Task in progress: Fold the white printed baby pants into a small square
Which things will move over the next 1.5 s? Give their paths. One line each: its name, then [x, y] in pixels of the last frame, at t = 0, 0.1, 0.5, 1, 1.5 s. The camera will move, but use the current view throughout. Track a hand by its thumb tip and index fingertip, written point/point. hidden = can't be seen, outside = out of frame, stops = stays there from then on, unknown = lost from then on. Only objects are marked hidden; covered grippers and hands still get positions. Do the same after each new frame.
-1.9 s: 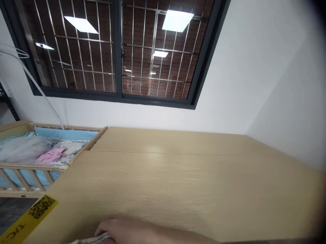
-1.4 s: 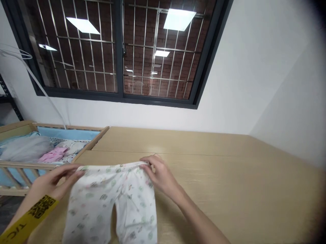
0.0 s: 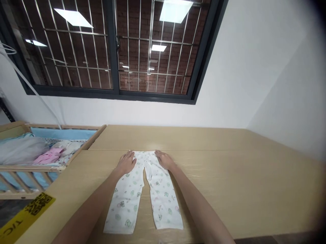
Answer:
left hand: [135, 159]/[134, 153] [135, 159]/[135, 153] [135, 157]/[136, 152] [182, 219]/[171, 218] [178, 230]/[177, 225]
right hand: [159, 157]/[154, 153] [159, 156]/[154, 153] [158, 154]/[155, 151] [158, 150]/[158, 152] [156, 152]/[157, 152]

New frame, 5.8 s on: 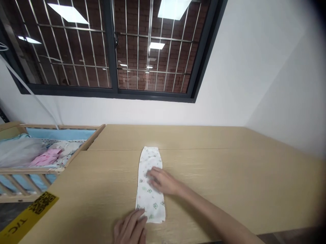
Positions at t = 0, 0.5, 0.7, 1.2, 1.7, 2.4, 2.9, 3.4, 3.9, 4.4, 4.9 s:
white printed baby pants: [151, 186] [151, 194] [154, 201] [154, 184] [152, 176] [152, 172] [152, 178] [153, 176] [153, 168] [152, 164] [151, 162]
right hand: [150, 181]/[146, 175] outside/[157, 237] outside [162, 168]/[158, 170] [157, 157]/[155, 157] [139, 192]/[132, 180] [144, 168]/[140, 157] [154, 159]/[154, 157] [167, 188]/[155, 169] [158, 161]/[157, 160] [159, 158]/[161, 150]

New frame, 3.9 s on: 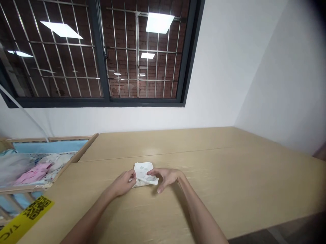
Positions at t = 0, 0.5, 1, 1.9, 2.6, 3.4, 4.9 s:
white printed baby pants: [145, 174] [144, 170] [144, 168] [144, 168] [147, 168] [141, 180] [141, 179]
left hand: [135, 178]/[135, 180] [138, 169]/[135, 164] [138, 166]/[136, 160] [143, 172]/[135, 162] [141, 174]/[143, 164] [137, 182]/[133, 176] [134, 181]/[131, 185]
right hand: [158, 194]/[147, 175] [150, 166]/[150, 165] [151, 163]/[153, 155] [149, 167]/[153, 159] [153, 172]/[148, 162] [141, 165]/[144, 162] [145, 168]/[144, 157]

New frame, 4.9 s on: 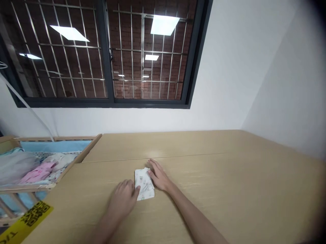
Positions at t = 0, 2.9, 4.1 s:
white printed baby pants: [144, 184] [122, 197] [141, 193]
left hand: [137, 186]/[134, 190] [93, 177]/[94, 181] [128, 175]/[123, 166]
right hand: [149, 172]/[148, 161] [154, 158]/[152, 160] [155, 168]/[149, 164]

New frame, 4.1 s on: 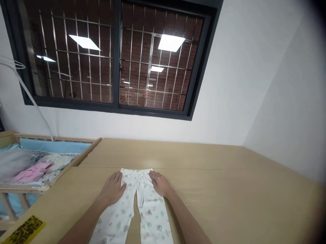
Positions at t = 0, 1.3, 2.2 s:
left hand: [124, 184]/[121, 174] outside outside
right hand: [153, 179]/[148, 175] [153, 167]/[153, 169] [151, 170]/[154, 169]

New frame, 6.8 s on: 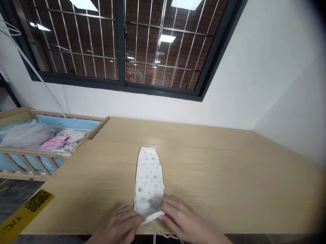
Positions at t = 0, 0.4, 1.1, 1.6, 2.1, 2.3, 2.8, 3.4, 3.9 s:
white printed baby pants: [149, 184] [150, 168] [150, 163] [150, 161] [148, 165] [149, 166] [150, 163] [150, 155] [149, 153]
left hand: [135, 219]/[144, 221] [144, 154]/[147, 154] [150, 172]/[149, 167] [150, 194]/[145, 181] [148, 192]/[145, 177] [139, 183]/[144, 178] [140, 173]/[143, 173] [144, 154]/[141, 149] [142, 152]/[143, 150]
right hand: [162, 217]/[156, 217] [158, 155]/[156, 154] [153, 149]/[151, 145] [137, 174]/[131, 165] [144, 156]/[141, 147] [147, 152]/[145, 145] [156, 171]/[152, 162] [156, 154]/[153, 154] [158, 151]/[160, 144]

